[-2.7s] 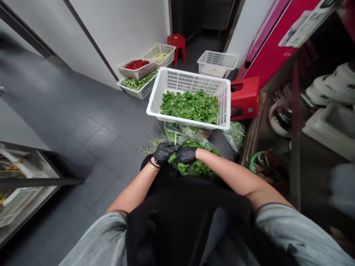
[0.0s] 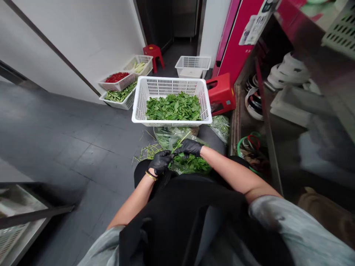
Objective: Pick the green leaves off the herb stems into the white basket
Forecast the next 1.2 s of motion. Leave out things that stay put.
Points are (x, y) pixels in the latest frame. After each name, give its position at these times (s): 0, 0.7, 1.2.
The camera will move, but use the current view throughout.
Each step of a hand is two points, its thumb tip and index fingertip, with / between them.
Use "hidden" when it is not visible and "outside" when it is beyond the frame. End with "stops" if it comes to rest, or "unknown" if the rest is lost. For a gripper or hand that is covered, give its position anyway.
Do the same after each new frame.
leafy herb stem: (178, 146) (174, 148) (162, 159)
left hand: (177, 156)/(174, 157) (177, 163)/(175, 162) (159, 158)/(160, 162)
right hand: (172, 151)/(176, 152) (167, 158)/(173, 157) (189, 147)/(189, 150)

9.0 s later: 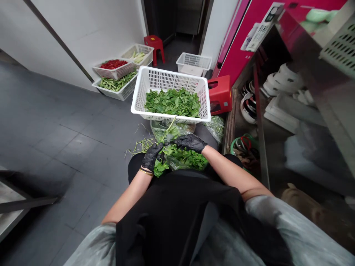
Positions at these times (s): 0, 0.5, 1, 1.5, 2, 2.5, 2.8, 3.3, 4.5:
long leafy herb stem: (164, 142) (159, 139) (148, 134) (143, 136) (149, 137) (127, 136) (123, 133) (131, 132) (146, 147)
handful of green leaves: hidden hidden hidden hidden hidden (153, 136) (151, 109) hidden hidden
right hand: (173, 144)/(172, 145) (171, 134)/(173, 137) (159, 121)/(160, 121) (156, 131)/(160, 130) (151, 135)/(151, 134) (147, 133)/(151, 135) (152, 103)/(153, 104) (130, 136)/(131, 134) unknown

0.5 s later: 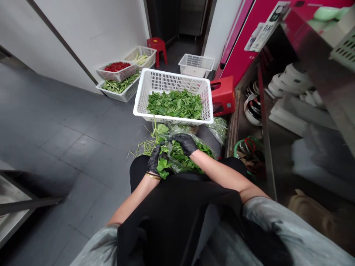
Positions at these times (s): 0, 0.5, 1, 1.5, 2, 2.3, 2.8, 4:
long leafy herb stem: (161, 142) (150, 136) (146, 138) (151, 139) (130, 138) (125, 136) (134, 134) (148, 150)
handful of green leaves: hidden hidden hidden hidden (155, 138) (154, 112) hidden hidden
right hand: (174, 136)/(175, 140) (161, 123)/(163, 124) (158, 133)/(162, 132) (153, 138)/(153, 136) (149, 135)/(153, 137) (155, 106)/(155, 107) (132, 138)/(134, 136) unknown

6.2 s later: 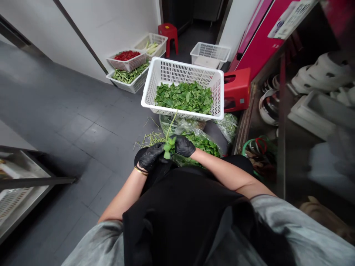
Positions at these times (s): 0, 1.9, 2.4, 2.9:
long leafy herb stem: (168, 140) (168, 157) (173, 163) (171, 165)
right hand: (169, 144)/(165, 145) (163, 154)/(163, 152) (165, 158)/(169, 161) unknown

